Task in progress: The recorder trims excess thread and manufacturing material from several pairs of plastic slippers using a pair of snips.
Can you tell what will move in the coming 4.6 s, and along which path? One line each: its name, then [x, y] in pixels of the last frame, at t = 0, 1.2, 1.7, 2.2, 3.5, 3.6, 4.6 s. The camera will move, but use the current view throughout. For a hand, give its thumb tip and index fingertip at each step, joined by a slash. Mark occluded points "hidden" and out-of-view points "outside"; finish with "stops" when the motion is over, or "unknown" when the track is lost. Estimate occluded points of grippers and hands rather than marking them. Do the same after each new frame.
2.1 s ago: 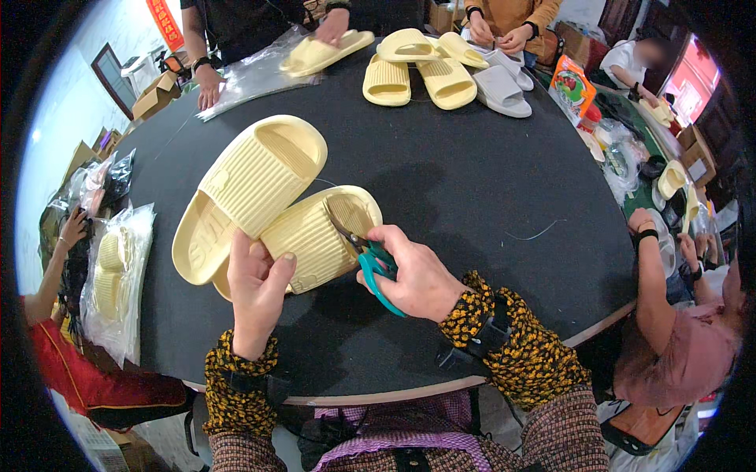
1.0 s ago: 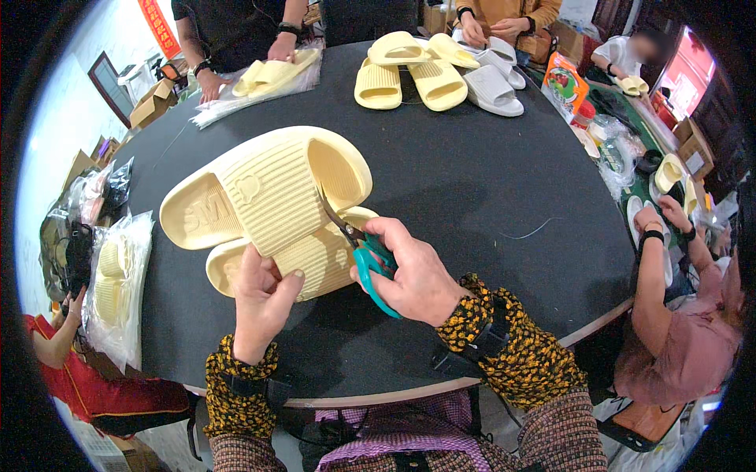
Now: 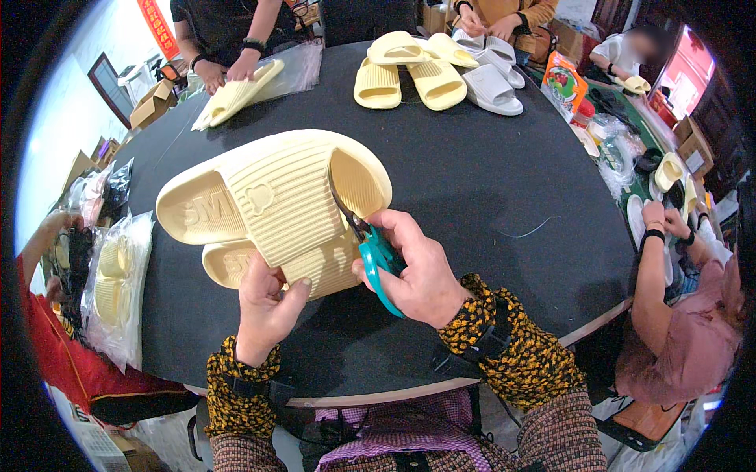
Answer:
teal-handled snips: [369, 242] [386, 230] [376, 229] [374, 225] [379, 244] [378, 245] [356, 247]
yellow ribbed slipper: [274, 191] [260, 191] [226, 202] [216, 209] [265, 214] [270, 213] [287, 217]
yellow ribbed slipper: [298, 263] [298, 258] [284, 248] [273, 246] [292, 267] [295, 265] [304, 283]
left hand: [301, 283]/[288, 234] [294, 272]/[273, 225] [270, 255]/[241, 217] [268, 254]/[243, 221] [274, 244]/[259, 220] [273, 246]/[257, 221] [275, 251]/[271, 245]
right hand: [356, 264]/[373, 221] [370, 250]/[385, 207] [384, 248]/[390, 207] [384, 243]/[390, 203] [383, 256]/[387, 218] [380, 258]/[384, 221] [362, 264]/[368, 225]

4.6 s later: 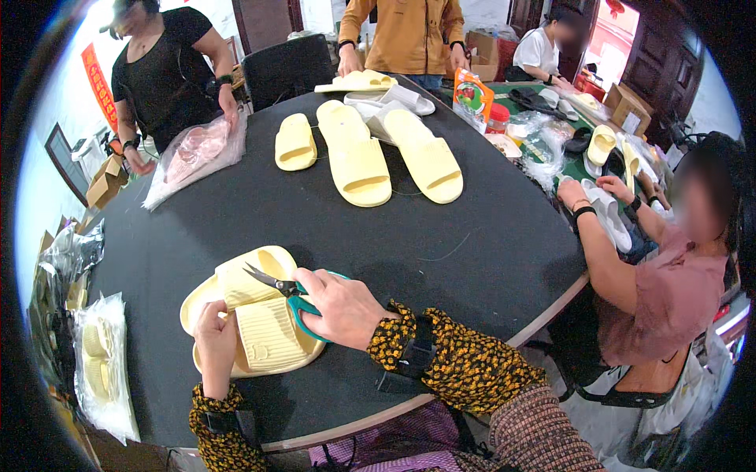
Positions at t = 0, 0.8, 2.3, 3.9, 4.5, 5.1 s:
teal-handled snips: [294, 296] [299, 287] [321, 264] [288, 349] [285, 333] [280, 335]
yellow ribbed slipper: [236, 281] [206, 273] [242, 293] stops
yellow ribbed slipper: [262, 336] [253, 317] [294, 335] [289, 328] stops
left hand: [233, 313]/[228, 308] [210, 309]/[205, 305] [258, 345]/[257, 322] [217, 321]/[221, 320] [213, 299]/[219, 299] [177, 339]/[181, 340]
right hand: [303, 310]/[299, 275] [305, 300]/[303, 267] [312, 281]/[315, 246] [284, 360]/[278, 359] [283, 346]/[277, 341] [281, 348]/[276, 344]

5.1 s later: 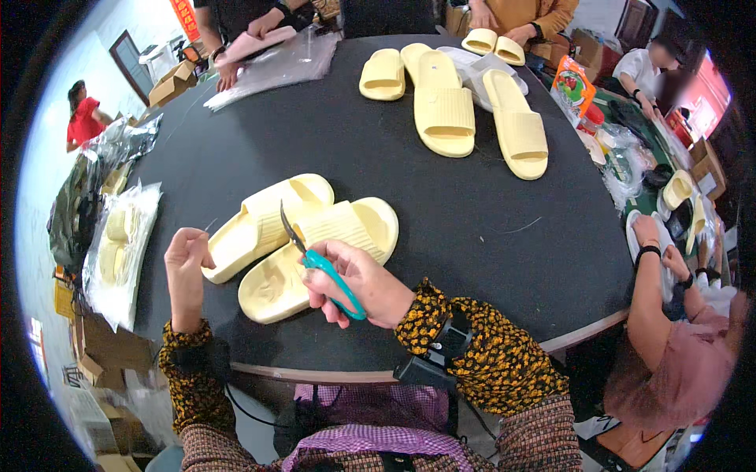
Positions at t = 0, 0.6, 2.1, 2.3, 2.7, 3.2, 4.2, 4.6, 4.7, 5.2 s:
teal-handled snips: [311, 258] [317, 254] [354, 217] [354, 219] [346, 229] [372, 191] [397, 174] [380, 183] [371, 186] [393, 180]
yellow ribbed slipper: [265, 222] [265, 222] [268, 222] [269, 226] [269, 262] [208, 240] [215, 213] [199, 211] [200, 211] [206, 199]
yellow ribbed slipper: [321, 254] [321, 254] [311, 266] [309, 266] [322, 297] [319, 259] [310, 216] [298, 220] [299, 221] [311, 214]
left hand: [201, 237]/[205, 238] [187, 370]/[190, 372] [226, 252]/[219, 229] [228, 256]/[221, 227] [237, 293]/[236, 278] [199, 287]/[206, 277] [255, 278]/[233, 256] [251, 274]/[222, 248] [251, 272]/[221, 247] [256, 266]/[227, 242]
right hand: [307, 273]/[303, 267] [311, 265]/[309, 256] [357, 230]/[366, 199] [356, 233]/[364, 207] [348, 242]/[355, 217] [363, 208]/[380, 187] [386, 181]/[406, 169] [368, 194]/[383, 182] [361, 199]/[375, 186] [378, 185]/[392, 176]

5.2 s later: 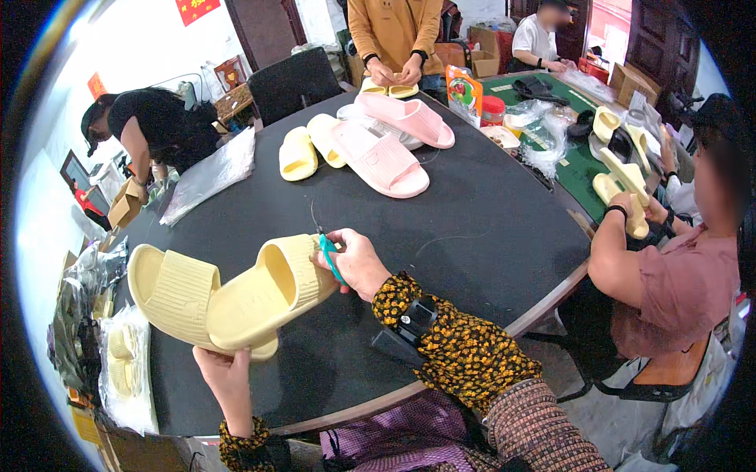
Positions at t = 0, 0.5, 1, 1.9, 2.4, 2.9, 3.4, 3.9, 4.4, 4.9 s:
teal-handled snips: [325, 244] [323, 246] [330, 249] [459, 152] [428, 190] [417, 197] [400, 208] [383, 218] [359, 203] [344, 227]
yellow ribbed slipper: [187, 302] [190, 303] [185, 271] [419, 136] [468, 162] stops
yellow ribbed slipper: [272, 293] [272, 286] [264, 270] [504, 195] [512, 191] stops
pink ribbed slipper: [379, 160] [379, 160] [379, 160] [379, 160] [384, 159] [360, 198] [248, 310] [248, 327] [270, 305] [282, 342]
pink ribbed slipper: [406, 119] [406, 119] [406, 119] [406, 119] [406, 119] [396, 133] [327, 244] [319, 256] [319, 256] [317, 264]
left hand: [243, 347]/[215, 334] [251, 340]/[211, 318] [250, 307]/[218, 288] [442, 189]/[439, 185] [382, 167]/[360, 144] [371, 178]/[357, 180] [236, 299]/[232, 296] [250, 307]/[246, 297] [271, 271]/[263, 249] [296, 274]/[297, 258]
right hand: [313, 253]/[325, 241] [310, 253]/[321, 246] [315, 254]/[322, 251] [453, 160]/[448, 142] [412, 198]/[410, 182] [405, 206]/[405, 193] [391, 214]/[391, 206] [373, 224]/[376, 213] [348, 212]/[362, 198] [336, 238]/[347, 213]

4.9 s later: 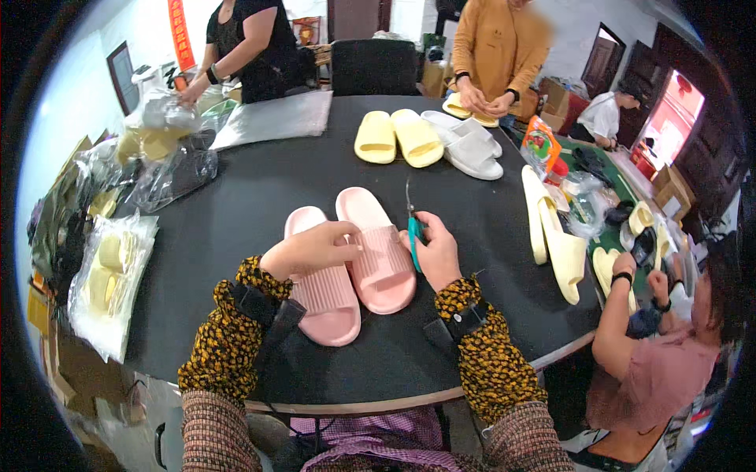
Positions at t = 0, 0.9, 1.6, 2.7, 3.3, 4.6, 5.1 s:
teal-handled snips: [412, 225] [396, 241] [389, 248] [373, 260] [364, 274] stops
pink ribbed slipper: [321, 281] [321, 281] [321, 281] [299, 255] [297, 247] [303, 248] [307, 247]
pink ribbed slipper: [374, 250] [302, 246] [341, 258] [255, 218] [248, 209] [258, 200] [261, 200]
left hand: [359, 254]/[359, 238] [319, 263]/[319, 252] [311, 274]/[314, 263] [272, 243]/[259, 216] [273, 244]/[252, 217] [275, 247]/[257, 214] [276, 245]/[258, 212]
right hand: [402, 233]/[418, 214] [382, 251]/[394, 224] [381, 258]/[394, 234] [363, 276]/[374, 246] [358, 294]/[366, 261] stops

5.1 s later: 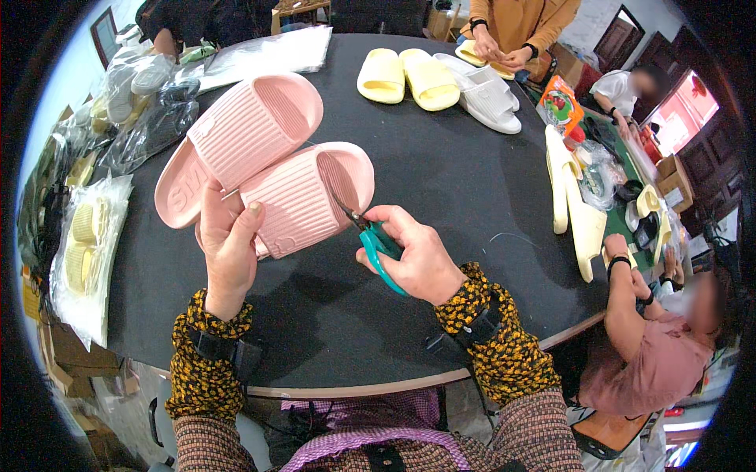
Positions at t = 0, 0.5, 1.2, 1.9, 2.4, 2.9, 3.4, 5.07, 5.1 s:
teal-handled snips: [366, 232] [369, 236] [364, 239] [363, 239] [362, 239] [401, 209] [398, 222] [407, 203] [405, 202]
pink ribbed slipper: [293, 202] [297, 201] [291, 202] [291, 199] [294, 201] [290, 201] [274, 206] [299, 236] [298, 237]
pink ribbed slipper: [236, 144] [242, 139] [239, 135] [239, 133] [239, 135] [241, 131] [246, 131] [278, 158] [275, 159]
left hand: [254, 201]/[233, 160] [255, 203]/[235, 161] [251, 203]/[231, 155] [249, 202]/[231, 156] [255, 205]/[234, 155] [249, 206]/[228, 156] [243, 208]/[229, 162] [282, 235]/[273, 187] [282, 236]/[273, 189]
right hand: [360, 255]/[368, 218] [361, 258]/[368, 220] [361, 257]/[364, 221] [355, 260]/[362, 223] [357, 261]/[363, 220] [395, 226]/[405, 192] [404, 237]/[403, 205] [406, 218]/[416, 185] [404, 218]/[415, 186]

